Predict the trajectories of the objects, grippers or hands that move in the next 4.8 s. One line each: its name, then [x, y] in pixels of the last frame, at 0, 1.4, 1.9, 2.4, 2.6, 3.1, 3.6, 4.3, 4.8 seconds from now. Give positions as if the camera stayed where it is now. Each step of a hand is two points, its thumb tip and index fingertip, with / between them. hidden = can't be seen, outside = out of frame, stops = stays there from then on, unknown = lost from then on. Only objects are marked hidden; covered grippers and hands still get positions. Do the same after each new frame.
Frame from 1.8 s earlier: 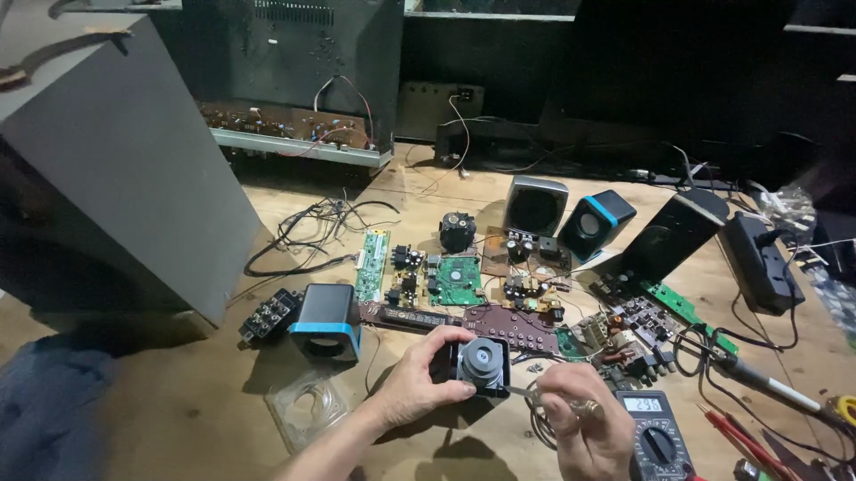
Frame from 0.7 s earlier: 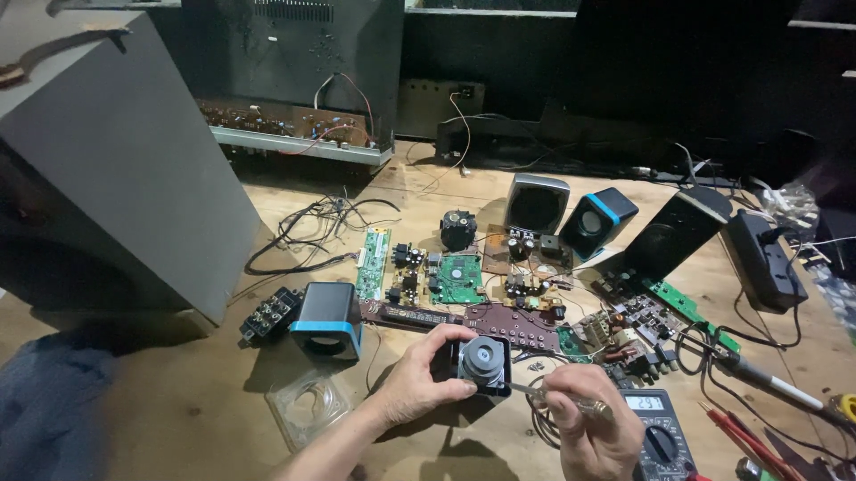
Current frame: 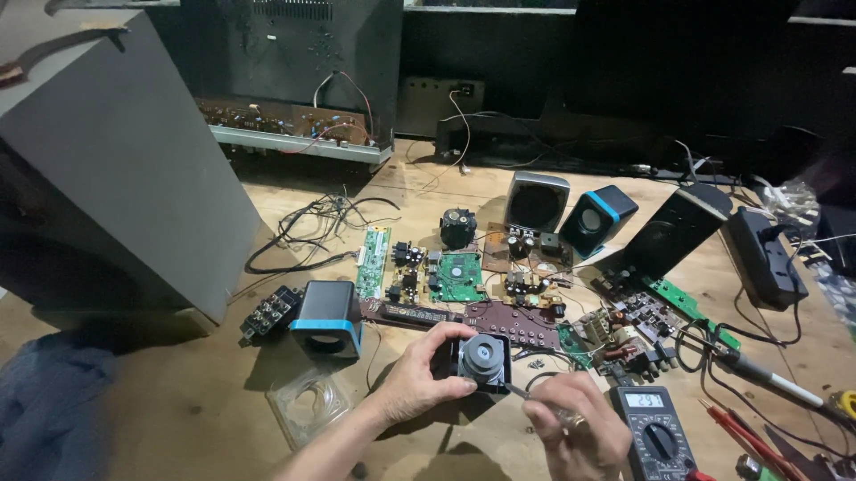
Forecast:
clear-handled screwdriver: [551, 408] [552, 406] [561, 385] [587, 353] [589, 308] [574, 316] [570, 315] [555, 319] [550, 326]
right hand: [527, 405]/[532, 399] [529, 408]/[534, 397] [570, 377]/[559, 375] [609, 331]/[585, 332] [609, 289]/[604, 285] [592, 294]/[587, 285] [579, 298]/[573, 285] [558, 307]/[556, 291] [538, 325]/[539, 310]

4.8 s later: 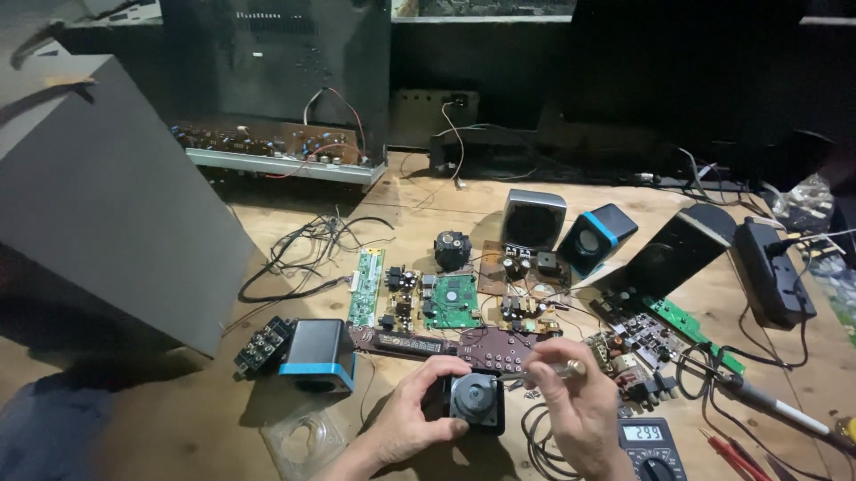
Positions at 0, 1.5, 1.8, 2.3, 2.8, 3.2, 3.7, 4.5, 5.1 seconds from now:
clear-handled screwdriver: [548, 373] [500, 340] [496, 341] [489, 350] [567, 370] [556, 394] [540, 423] [529, 430] [563, 410]
left hand: [469, 427]/[469, 378] [456, 429]/[454, 371] [456, 430]/[456, 371] [457, 428]/[458, 371] [459, 428]/[459, 373] [459, 433]/[466, 377] [461, 440]/[468, 383] stops
right hand: [535, 372]/[536, 353] [506, 321]/[509, 315] [505, 322]/[507, 315] [482, 345]/[489, 330] [598, 336]/[591, 340] [590, 361]/[572, 365] [531, 418]/[541, 396] [506, 438]/[518, 398] [549, 402]/[563, 373]

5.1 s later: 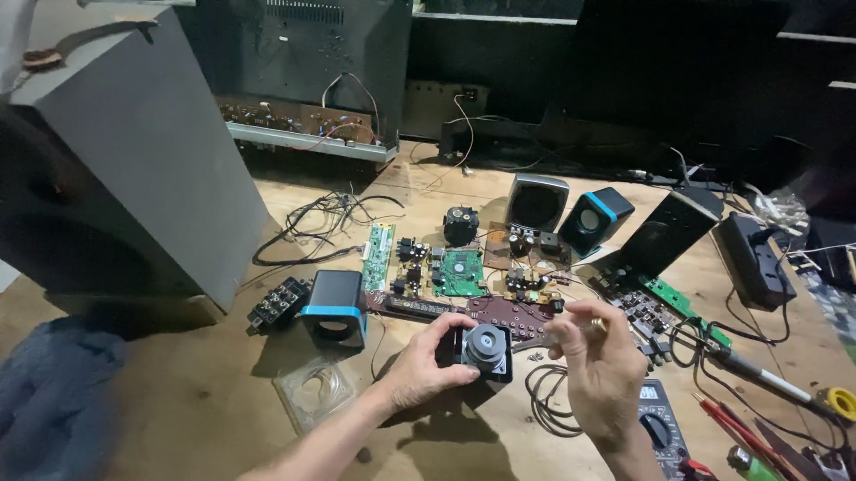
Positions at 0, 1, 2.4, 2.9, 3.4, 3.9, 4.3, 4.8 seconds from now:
clear-handled screwdriver: [567, 334] [568, 330] [564, 334] [549, 335] [596, 333] [554, 349] [551, 350] [536, 361]
right hand: [555, 327]/[567, 302] [560, 313]/[566, 302] [555, 316]/[567, 301] [533, 329]/[545, 309] [590, 313]/[596, 308] [559, 331]/[562, 323] [543, 337]/[550, 327] [522, 366]/[526, 344]

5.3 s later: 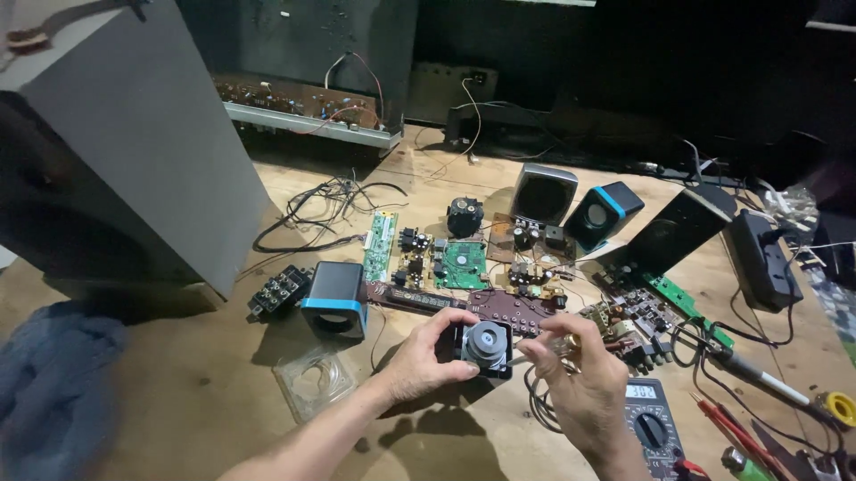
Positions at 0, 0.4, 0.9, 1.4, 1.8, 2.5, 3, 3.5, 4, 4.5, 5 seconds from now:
clear-handled screwdriver: [546, 350] [545, 351] [504, 341] [501, 346] [503, 336] [498, 341] [498, 341] [498, 340] [488, 351] [494, 335] [570, 299]
small black speaker with exposed metal driver: [486, 347] [484, 347] [479, 351] [475, 350] [471, 348] [468, 348] [467, 349] [467, 349] [460, 344] [463, 345] [481, 350]
right hand: [527, 350]/[545, 323] [531, 353]/[536, 333] [495, 345]/[504, 320] [489, 348]/[496, 332] [487, 339]/[498, 326] [477, 339]/[494, 327] [481, 336]/[498, 325] [479, 335]/[495, 324] [464, 363]/[462, 355] [471, 343]/[483, 331] [589, 276]/[581, 278]

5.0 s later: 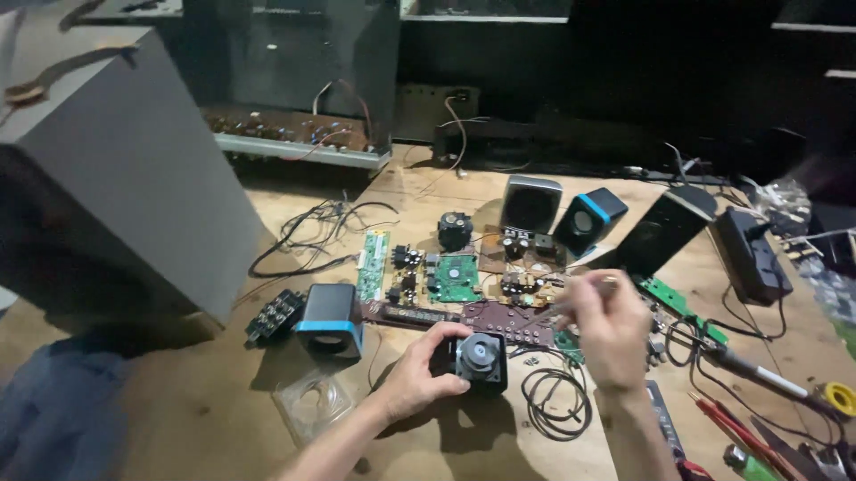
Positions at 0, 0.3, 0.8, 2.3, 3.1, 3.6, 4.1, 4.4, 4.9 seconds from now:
clear-handled screwdriver: [562, 306] [546, 307] [540, 309] [536, 309] [529, 313] [569, 306] [551, 392] [535, 380] [533, 400]
right hand: [578, 283]/[572, 284] [548, 291]/[543, 291] [539, 290]/[536, 297] [515, 306]/[519, 303] [506, 316]/[515, 294] [545, 295]/[550, 287] [524, 352]/[518, 353] [519, 371]/[510, 365] [521, 371]/[517, 371]

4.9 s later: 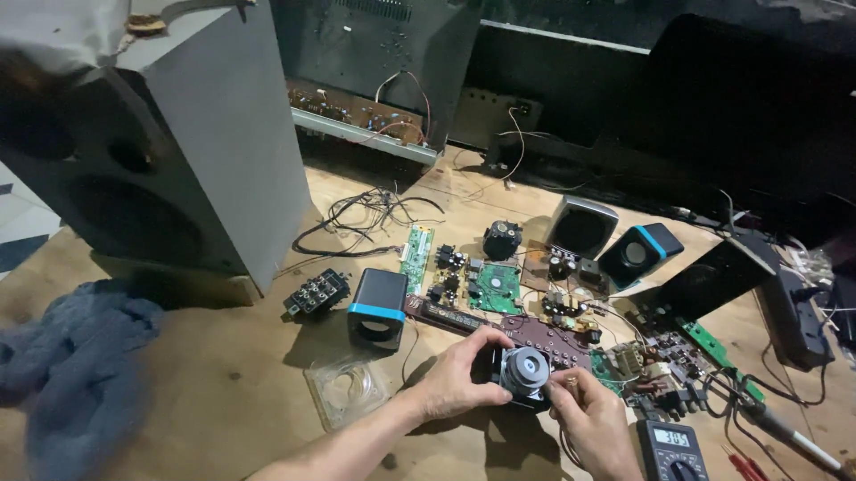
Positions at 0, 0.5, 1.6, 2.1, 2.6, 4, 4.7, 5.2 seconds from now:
left hand: [500, 396]/[508, 349] [498, 390]/[511, 344] [491, 363]/[509, 345] [493, 356]/[506, 342] [501, 390]/[510, 343] [492, 360]/[510, 351] [494, 377]/[508, 344] [492, 382]/[509, 346]

